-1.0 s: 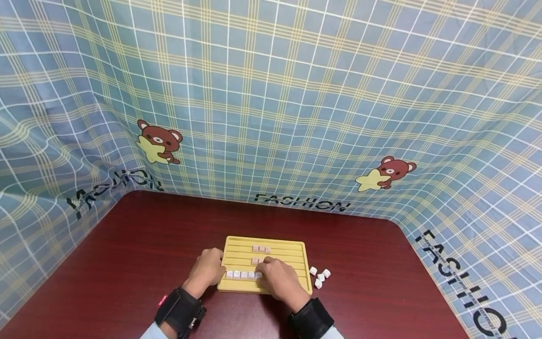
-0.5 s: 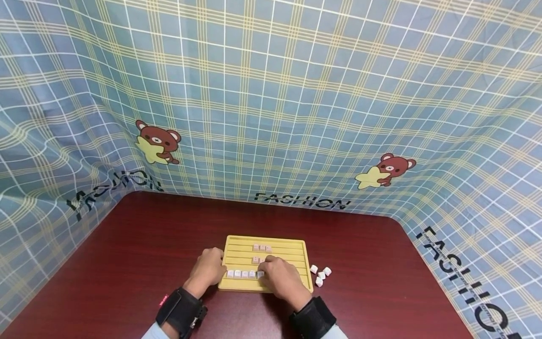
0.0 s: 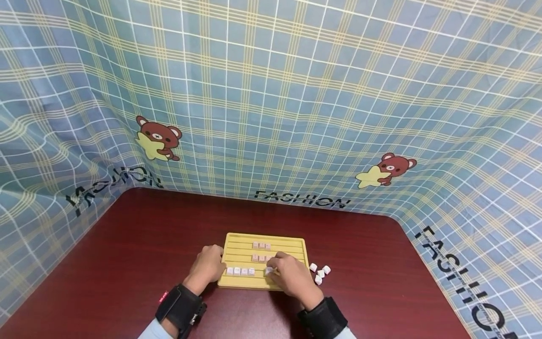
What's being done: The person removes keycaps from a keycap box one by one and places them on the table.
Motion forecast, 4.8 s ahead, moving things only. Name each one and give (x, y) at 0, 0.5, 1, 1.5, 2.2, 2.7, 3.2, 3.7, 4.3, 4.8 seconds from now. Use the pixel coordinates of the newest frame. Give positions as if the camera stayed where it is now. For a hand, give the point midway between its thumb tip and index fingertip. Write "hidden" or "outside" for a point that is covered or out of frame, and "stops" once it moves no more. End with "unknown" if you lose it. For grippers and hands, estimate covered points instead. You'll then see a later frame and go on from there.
white keycap: (268, 270) (292, 268) (307, 269) (314, 272) (315, 275) (315, 275) (314, 275) hidden hidden (314, 277)
right hand: (268, 272) (291, 271) (306, 272) (314, 275) (315, 279) (315, 280) (314, 278) (303, 272) (276, 267) (259, 270)

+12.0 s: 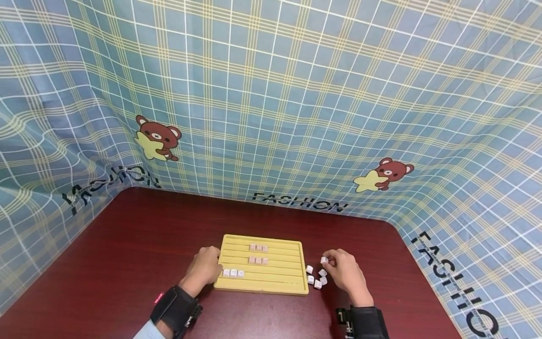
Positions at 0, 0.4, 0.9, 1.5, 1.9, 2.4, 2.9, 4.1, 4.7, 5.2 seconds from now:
right hand: (324, 263) (331, 266) (332, 270) (330, 272) (330, 273) (327, 267) (297, 263) (247, 264) (240, 272) (240, 275)

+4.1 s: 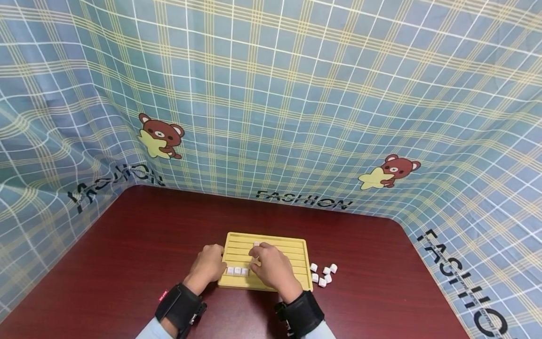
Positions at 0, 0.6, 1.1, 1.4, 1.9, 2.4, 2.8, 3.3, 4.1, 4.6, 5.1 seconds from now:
white keycap: (245, 271) (245, 271) (245, 271) (246, 271) (245, 271) (245, 271) (249, 269) (262, 261) (297, 250) (308, 249) (311, 253)
right hand: (251, 262) (243, 270) (243, 273) (244, 274) (244, 275) (244, 275) (247, 272) (262, 264) (296, 253) (308, 251) (313, 255)

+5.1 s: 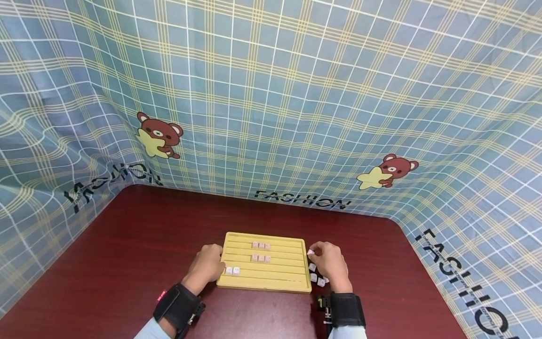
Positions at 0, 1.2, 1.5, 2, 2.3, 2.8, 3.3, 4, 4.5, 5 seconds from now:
right hand: (312, 255) (311, 260) (311, 260) (307, 256) (285, 255) (263, 262) (245, 270) (239, 274) stops

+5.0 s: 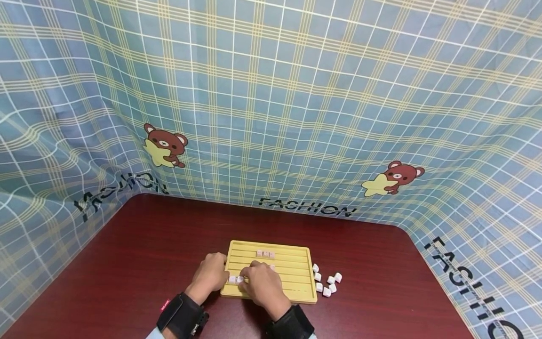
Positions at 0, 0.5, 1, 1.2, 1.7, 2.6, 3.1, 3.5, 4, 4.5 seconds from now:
white keycap: (240, 280) (253, 269) (279, 256) (288, 254) (312, 253) (325, 260) (326, 264) (326, 265) (326, 267) hidden
right hand: (240, 283) (254, 272) (279, 260) (289, 259) (312, 257) (327, 263) (329, 268) (329, 269) (328, 260) (290, 253)

